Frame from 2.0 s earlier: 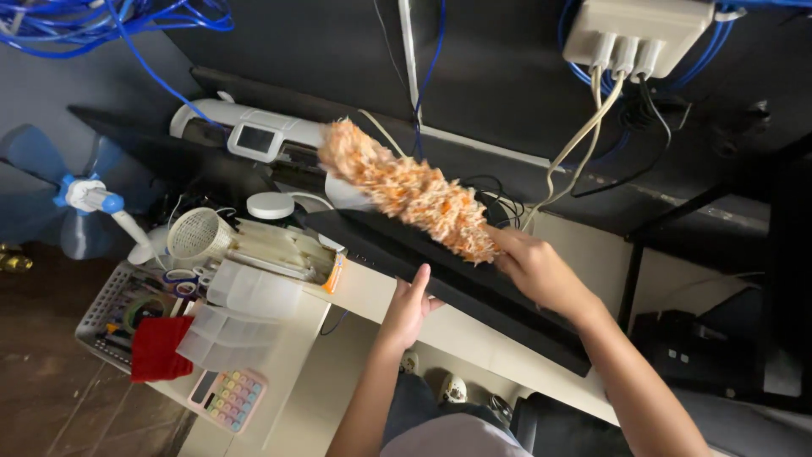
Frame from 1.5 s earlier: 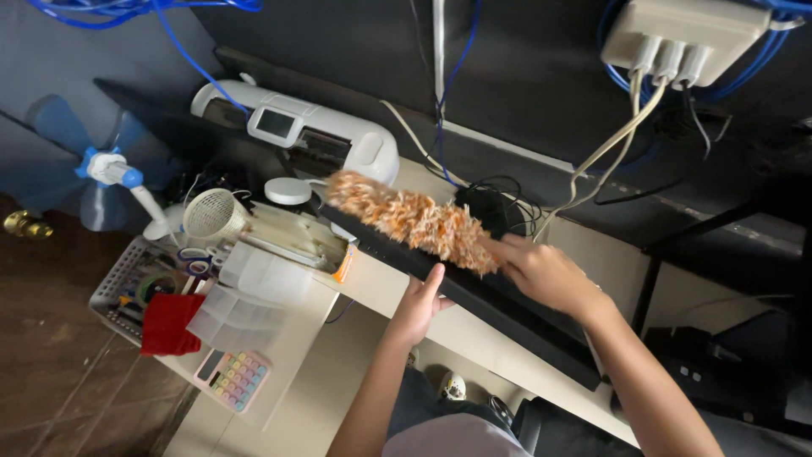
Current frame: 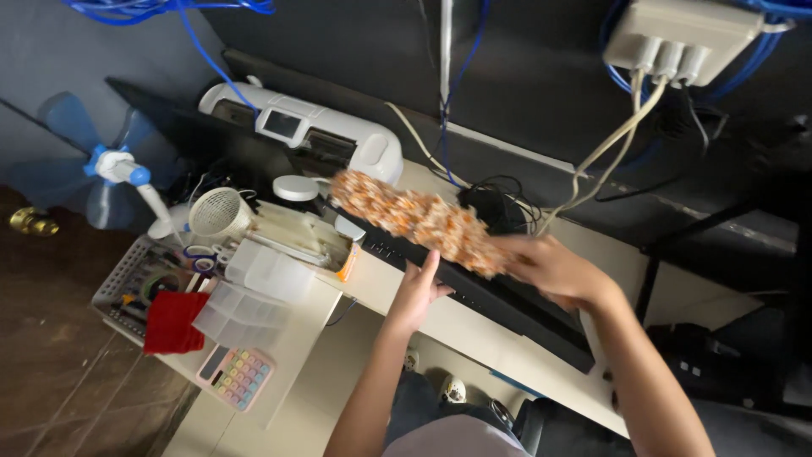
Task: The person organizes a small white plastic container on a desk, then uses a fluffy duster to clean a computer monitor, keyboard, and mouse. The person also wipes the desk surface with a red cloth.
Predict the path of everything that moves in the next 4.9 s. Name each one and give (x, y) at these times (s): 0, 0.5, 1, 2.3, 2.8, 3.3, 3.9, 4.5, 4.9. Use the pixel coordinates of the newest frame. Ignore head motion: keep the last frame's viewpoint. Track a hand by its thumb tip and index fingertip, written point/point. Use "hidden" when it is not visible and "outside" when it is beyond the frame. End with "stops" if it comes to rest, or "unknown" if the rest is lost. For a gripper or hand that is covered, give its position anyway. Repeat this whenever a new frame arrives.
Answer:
fluffy orange duster: (429, 225) (557, 298) (554, 296) (420, 180) (454, 206) (501, 221) (526, 276) (545, 265) (534, 251)
black computer monitor: (467, 279) (434, 249) (431, 250) (454, 261) (452, 258) (451, 260) (441, 257) stops
left hand: (434, 254)/(430, 237) (413, 233)/(414, 223) (406, 235)/(408, 224) (430, 247)/(417, 231) (428, 246)/(417, 233) (427, 246)/(416, 229) (416, 241)/(406, 237) (412, 241)/(416, 238) (411, 247)/(413, 236)
right hand: (503, 263)/(484, 236) (648, 386)/(626, 334) (650, 384)/(630, 335) (487, 203)/(464, 184) (510, 242)/(491, 220) (551, 266)/(540, 234) (607, 352)/(595, 325) (599, 329)/(591, 300) (582, 295)/(572, 270)

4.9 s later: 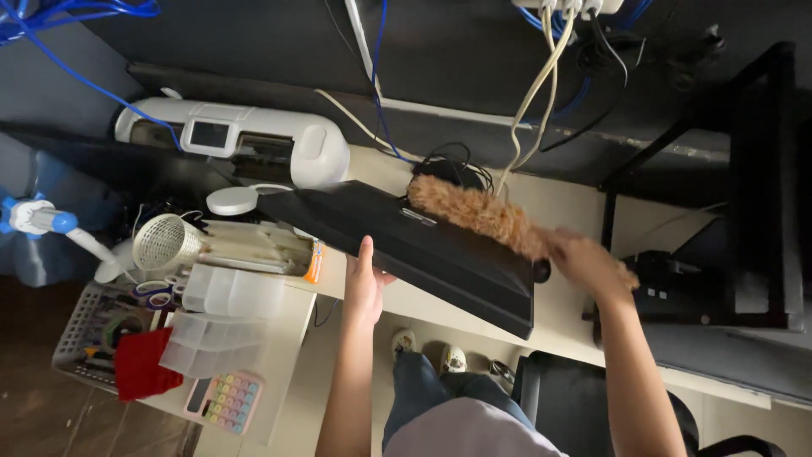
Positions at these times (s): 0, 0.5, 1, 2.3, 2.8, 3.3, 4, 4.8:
fluffy orange duster: (492, 220) (503, 228) (459, 214) (493, 204) (486, 208) (523, 230) (522, 209) (512, 120)
black computer monitor: (403, 249) (401, 254) (400, 254) (407, 255) (406, 254) (406, 254) (421, 239) (455, 160)
left hand: (367, 243)/(370, 231) (367, 246)/(365, 232) (369, 247)/(367, 237) (375, 250)/(374, 244) (376, 249)/(376, 244) (373, 249)/(369, 240) (392, 219)/(405, 220) (444, 97)/(443, 106)
right hand: (547, 252)/(532, 230) (565, 259)/(545, 239) (516, 243)/(495, 227) (544, 243)/(534, 223) (533, 242)/(524, 222) (572, 269)/(562, 248) (566, 262)/(561, 234) (573, 188)/(553, 156)

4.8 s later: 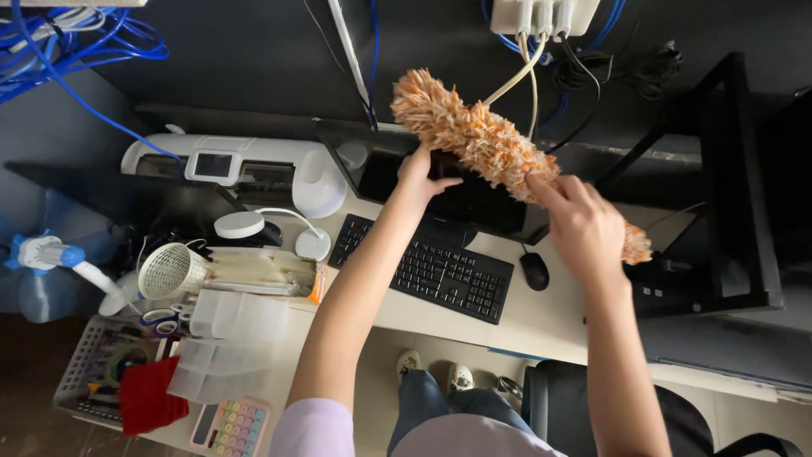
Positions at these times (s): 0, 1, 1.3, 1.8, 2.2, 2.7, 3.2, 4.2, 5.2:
fluffy orange duster: (492, 147) (456, 251) (486, 259) (456, 277) (428, 273) (408, 297) (418, 290) (391, 283) (455, 291)
black keyboard: (421, 268) (421, 268) (421, 268) (421, 268) (411, 266) (401, 266) (410, 282) (335, 273) (348, 271)
left hand: (432, 133)/(433, 140) (391, 236)/(402, 236) (373, 284)/(381, 283) (372, 286)/(361, 285) (366, 272)/(346, 272) (363, 272)/(349, 279) (355, 282)/(353, 293) (331, 264)/(340, 256) (330, 258)/(340, 257)
right hand: (554, 204)/(531, 177) (513, 293)/(501, 272) (518, 289)/(511, 271) (477, 318)/(480, 300) (445, 319)/(449, 298) (436, 347)/(437, 327) (425, 345)/(433, 325) (426, 356)/(424, 335) (461, 368)/(470, 352)

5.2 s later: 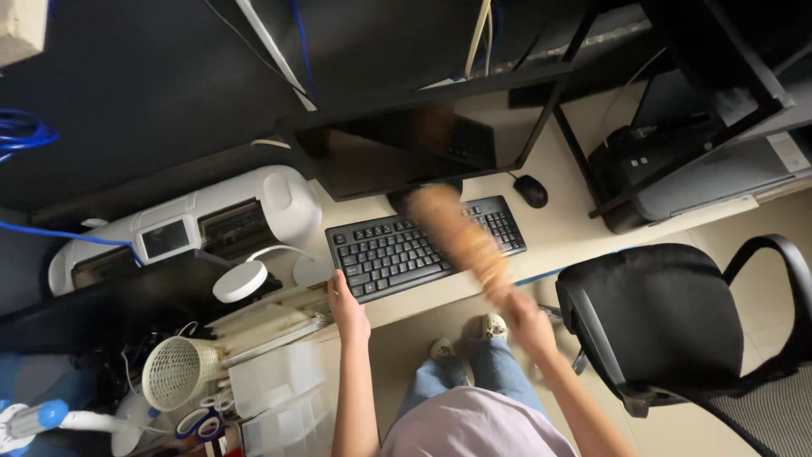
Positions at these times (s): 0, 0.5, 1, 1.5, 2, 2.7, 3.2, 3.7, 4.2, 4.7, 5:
fluffy orange duster: (467, 246) (468, 266) (415, 297) (377, 295) (516, 246) (497, 237) (534, 231) (422, 258) (488, 242) (507, 258) (540, 267)
black keyboard: (426, 248) (430, 246) (427, 245) (429, 245) (424, 247) (439, 243) (470, 242) (440, 236) (428, 248) (441, 247) (462, 255)
left hand: (336, 275)/(344, 270) (338, 270)/(344, 266) (350, 278)/(346, 264) (334, 273)/(344, 264) (342, 267)/(346, 268) (375, 274)/(366, 241) (410, 291)/(408, 271) (373, 263)/(362, 269) (360, 261)/(357, 269) (372, 274)/(361, 275) (386, 297)/(382, 288)
right hand: (508, 310)/(509, 292) (518, 328)/(516, 309) (491, 347)/(477, 321) (456, 343)/(445, 323) (522, 306)/(528, 288) (509, 302)/(514, 281) (535, 299)/(543, 277) (483, 335)/(478, 308) (479, 292)/(466, 290) (475, 297)/(473, 295) (503, 301)/(499, 291)

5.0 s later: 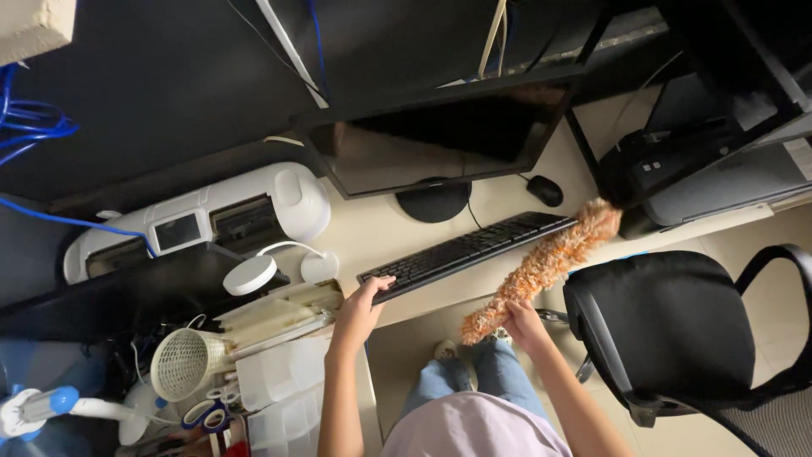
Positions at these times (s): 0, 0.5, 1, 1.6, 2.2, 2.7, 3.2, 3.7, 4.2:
fluffy orange duster: (543, 267) (562, 290) (561, 267) (589, 226) (583, 189) (554, 167) (581, 204) (566, 208) (587, 222)
black computer mouse: (544, 190) (544, 190) (544, 190) (544, 190) (533, 185) (543, 181) (535, 198) (541, 178) (554, 172)
left hand: (388, 295)/(384, 285) (380, 294)/(390, 279) (375, 284)/(385, 270) (542, 208)/(541, 182) (543, 193)/(539, 186) (543, 188)/(532, 172) (546, 209)/(537, 184) (551, 188)/(532, 178) (570, 176)/(532, 172)
right hand: (505, 300)/(501, 290) (520, 320)/(520, 307) (550, 327)/(554, 319) (590, 278)/(594, 265) (591, 235)/(595, 234) (580, 200)/(573, 183) (615, 250)/(614, 233) (597, 252)/(593, 235) (629, 267)/(624, 247)

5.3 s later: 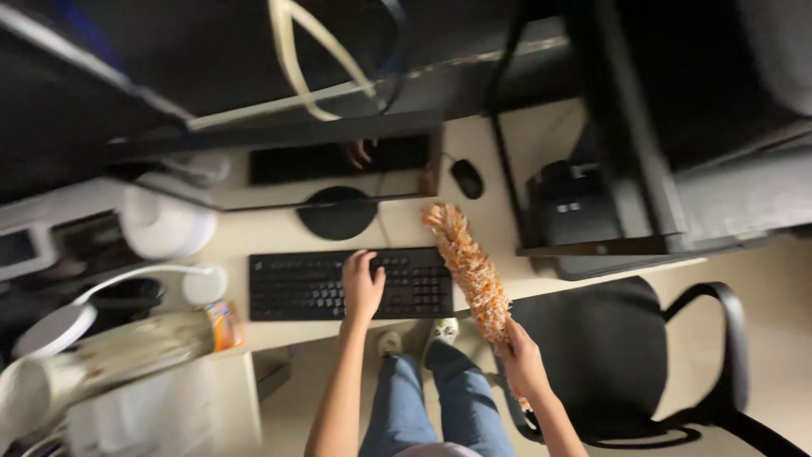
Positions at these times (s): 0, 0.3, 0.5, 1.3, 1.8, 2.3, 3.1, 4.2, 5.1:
fluffy orange duster: (475, 279) (395, 311) (356, 313) (392, 249) (382, 257) (382, 253) (320, 286) (421, 187) (363, 176)
black computer monitor: (304, 168) (304, 168) (304, 168) (304, 168) (304, 168) (289, 177) (290, 173) (296, 278) (312, 276)
black keyboard: (351, 284) (348, 297) (352, 294) (344, 288) (315, 309) stops
left hand: (380, 267)/(372, 254) (297, 303)/(266, 293) (285, 312)/(248, 305) (302, 316)/(264, 311) (260, 289)/(233, 268) (205, 199)/(158, 149) (196, 201)/(160, 156) (239, 324)/(223, 299) (253, 312)/(242, 288)
right hand: (499, 339)/(502, 317) (436, 371)/(432, 351) (402, 374)/(401, 351) (441, 293)/(436, 273) (402, 306)/(404, 293) (404, 291)/(407, 288) (357, 324)/(360, 314) (487, 214)/(477, 195) (428, 184)/(422, 175)

